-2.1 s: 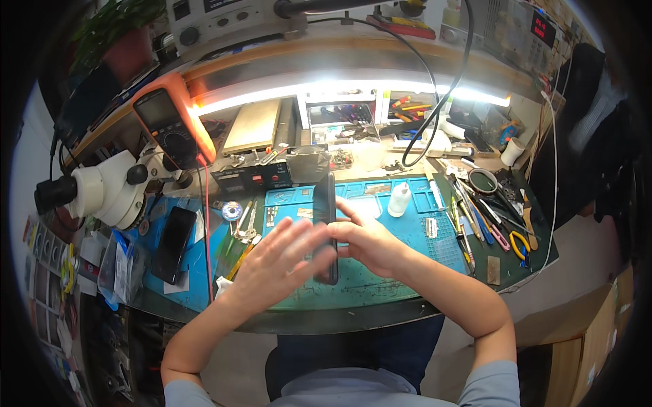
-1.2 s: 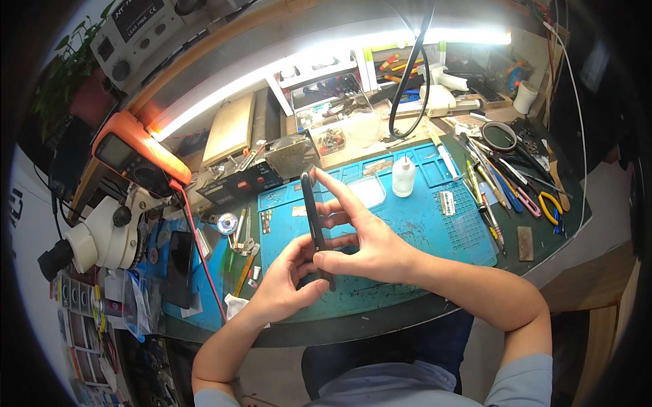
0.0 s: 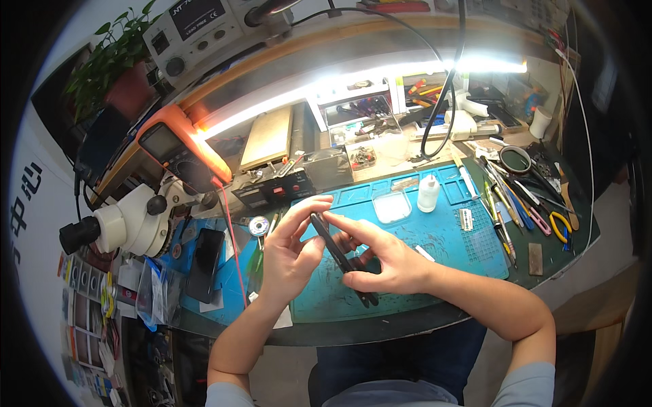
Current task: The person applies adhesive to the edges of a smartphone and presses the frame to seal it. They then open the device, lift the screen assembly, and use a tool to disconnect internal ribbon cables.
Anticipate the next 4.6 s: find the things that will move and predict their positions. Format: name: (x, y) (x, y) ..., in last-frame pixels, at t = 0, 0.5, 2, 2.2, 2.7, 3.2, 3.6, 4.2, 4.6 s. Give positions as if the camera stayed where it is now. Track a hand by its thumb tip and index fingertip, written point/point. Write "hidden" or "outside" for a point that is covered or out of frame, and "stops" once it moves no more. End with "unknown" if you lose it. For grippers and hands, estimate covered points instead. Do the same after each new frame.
black smartphone: (342, 258) (341, 261) (344, 267) (344, 266) (349, 258) (351, 241) (329, 270) (339, 294) (344, 297)
single-edge razor blade: (425, 253) (425, 253) (425, 253) (425, 253) (425, 253) (425, 253) (425, 253) (400, 244) (366, 243)
left hand: (318, 242)/(326, 204) (316, 242)/(326, 205) (308, 235)/(325, 216) (308, 237)/(325, 216) (327, 244)/(315, 195) (362, 298)/(335, 236) (329, 315)/(306, 260) (337, 328)/(302, 282) (343, 336)/(307, 290)
right hand: (348, 282)/(328, 212) (342, 283)/(328, 220) (343, 285)/(326, 224) (343, 285)/(327, 224) (346, 278)/(334, 214) (352, 281)/(359, 190) (409, 238)/(414, 227) (411, 246)/(415, 239) (377, 248)/(372, 240)

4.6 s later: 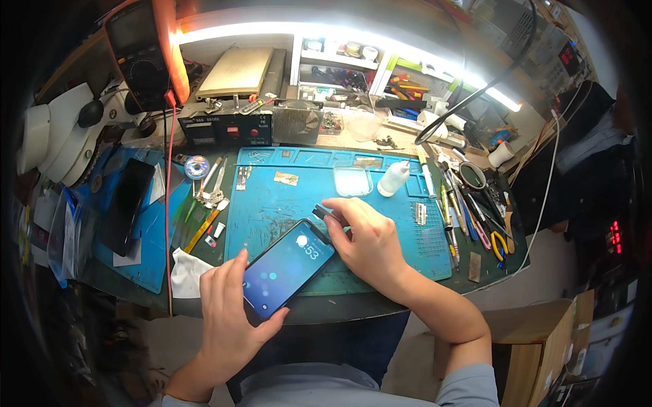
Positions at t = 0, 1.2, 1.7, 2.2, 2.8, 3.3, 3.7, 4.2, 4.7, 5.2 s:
single-edge razor blade: (323, 212) (315, 227) (313, 226) (313, 224) (315, 225) stops
left hand: (279, 312)/(247, 255) (282, 323)/(240, 269) (284, 326)/(243, 272) (287, 324)/(246, 271) (287, 324)/(246, 269) (283, 322)/(248, 268) (282, 321)/(246, 266) (279, 319)/(243, 262) stops
right hand: (331, 220)/(328, 210) (324, 238)/(322, 226) (324, 238)/(323, 228) (320, 234)/(320, 228) (324, 227)/(326, 224) (321, 228)/(325, 226) (325, 234)/(328, 230) (331, 235)/(333, 231) stops

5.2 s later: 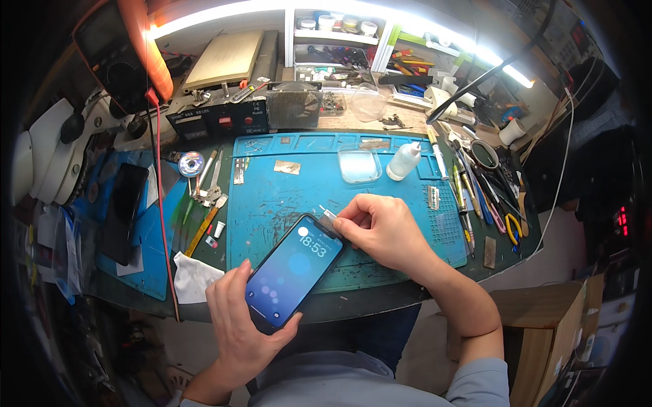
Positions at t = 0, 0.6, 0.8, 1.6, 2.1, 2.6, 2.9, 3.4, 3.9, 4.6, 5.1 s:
black smartphone: (292, 272) (296, 268) (287, 262) (329, 194) (332, 198) (332, 202) (334, 201) (328, 206) (320, 208) (318, 206) (312, 204)
single-edge razor blade: (326, 218) hidden hidden hidden hidden hidden hidden (354, 221) stops
left hand: (291, 317)/(247, 263) (293, 317)/(251, 254) (278, 307)/(245, 236) (309, 257)/(292, 157) (330, 250)/(329, 152) (335, 250)/(336, 153) (337, 246)/(336, 150) (315, 162)/(342, 148) (307, 162)/(329, 154) (309, 158)/(326, 154) (301, 177)/(327, 159)
right hand: (339, 222)/(345, 222) (335, 271)/(313, 201) (322, 265)/(299, 194) (315, 244)/(320, 145) (321, 255)/(314, 167) (327, 258)/(314, 169) (328, 254)/(317, 163) (324, 254)/(313, 168) (317, 255)/(301, 169) (315, 256)/(296, 170) (310, 257)/(296, 161)

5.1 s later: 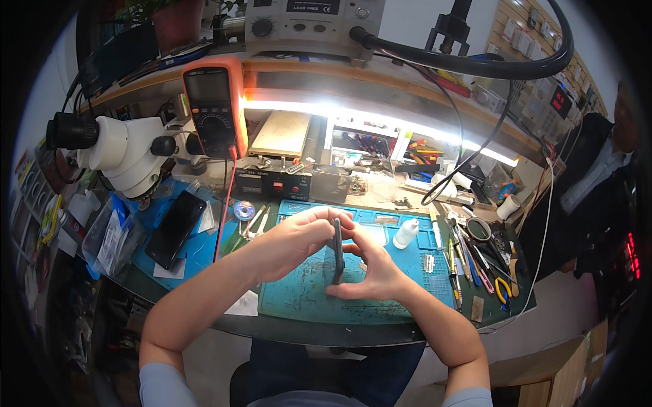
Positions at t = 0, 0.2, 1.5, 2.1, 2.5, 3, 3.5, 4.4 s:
black smartphone: (336, 253) (338, 253) (342, 253) (344, 253) (345, 251) (344, 251) (354, 238) (349, 251)
left hand: (332, 232)/(350, 224) (334, 234)/(353, 225) (336, 256)/(359, 221) (341, 257)/(361, 220) (349, 249)/(363, 222) (339, 262)/(361, 219) (351, 238)/(356, 190) (354, 283)/(352, 230)
right hand: (328, 292)/(328, 223) (329, 292)/(330, 221) (330, 291)/(333, 223) (331, 292)/(333, 229) (332, 291)/(334, 229) (330, 290)/(332, 228) (335, 275)/(338, 223) (354, 245)/(340, 232)

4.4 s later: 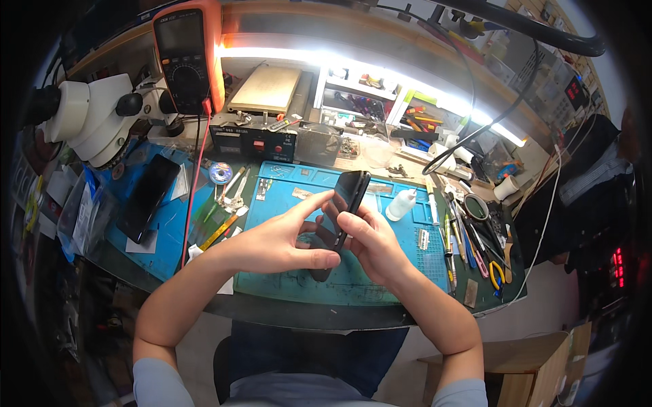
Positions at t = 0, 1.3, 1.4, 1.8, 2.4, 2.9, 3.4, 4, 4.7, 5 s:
black smartphone: (336, 222) (309, 256) (314, 255) (316, 263) (313, 270) (326, 275) (342, 266) (341, 268) (341, 256) (341, 252)
single-edge razor blade: (354, 238) (354, 238) (354, 238) (354, 238) (355, 238) (355, 238) (413, 224) (408, 229) stops
small white squeeze bottle: (400, 205) (400, 205) (402, 202) (435, 165) hidden hidden hidden hidden hidden hidden
left hand: (341, 261)/(341, 198) (301, 280)/(277, 221) (308, 282)/(282, 220) (298, 291)/(292, 229) (293, 298)/(291, 236) (306, 304)/(306, 242) (323, 294)/(323, 235) (302, 276)/(324, 231) (294, 233)/(310, 202) (296, 230)/(311, 201)
right hand: (342, 215)/(327, 200) (399, 211)/(421, 186) (388, 211)/(409, 190) (422, 162)/(437, 151) (365, 236)/(377, 234) (364, 242)/(376, 234) (412, 232)/(422, 213) (384, 273)/(379, 233) (382, 284)/(400, 275) (376, 289)/(393, 284)

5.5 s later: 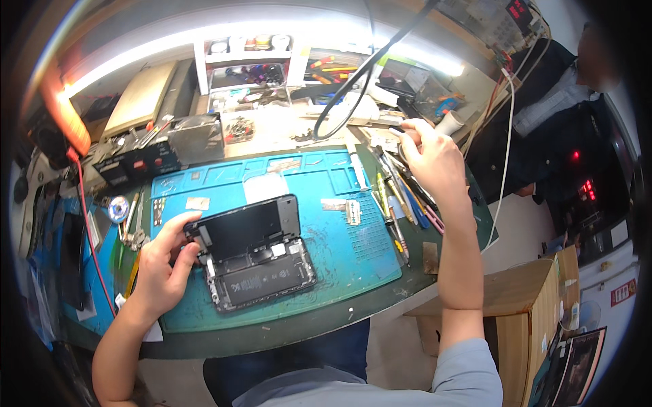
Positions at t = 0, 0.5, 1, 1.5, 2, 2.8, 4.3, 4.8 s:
precision screwdriver with red cap: hidden hidden (392, 206) (342, 197) (340, 198) (305, 196) (297, 212) (286, 219)
left hand: (193, 247)/(196, 216) (188, 243)/(193, 213) (197, 240)/(200, 210) (200, 239)/(204, 209) (199, 240)/(202, 210) (196, 247)/(198, 208) (198, 240)/(198, 199) (197, 242)/(199, 202)
right hand: (406, 136)/(407, 128) (400, 184)/(408, 185) (401, 214)/(398, 199) (338, 187)/(329, 171) (341, 190)/(334, 159) (287, 205)/(287, 188) (282, 226)/(282, 176) (272, 235)/(261, 191)

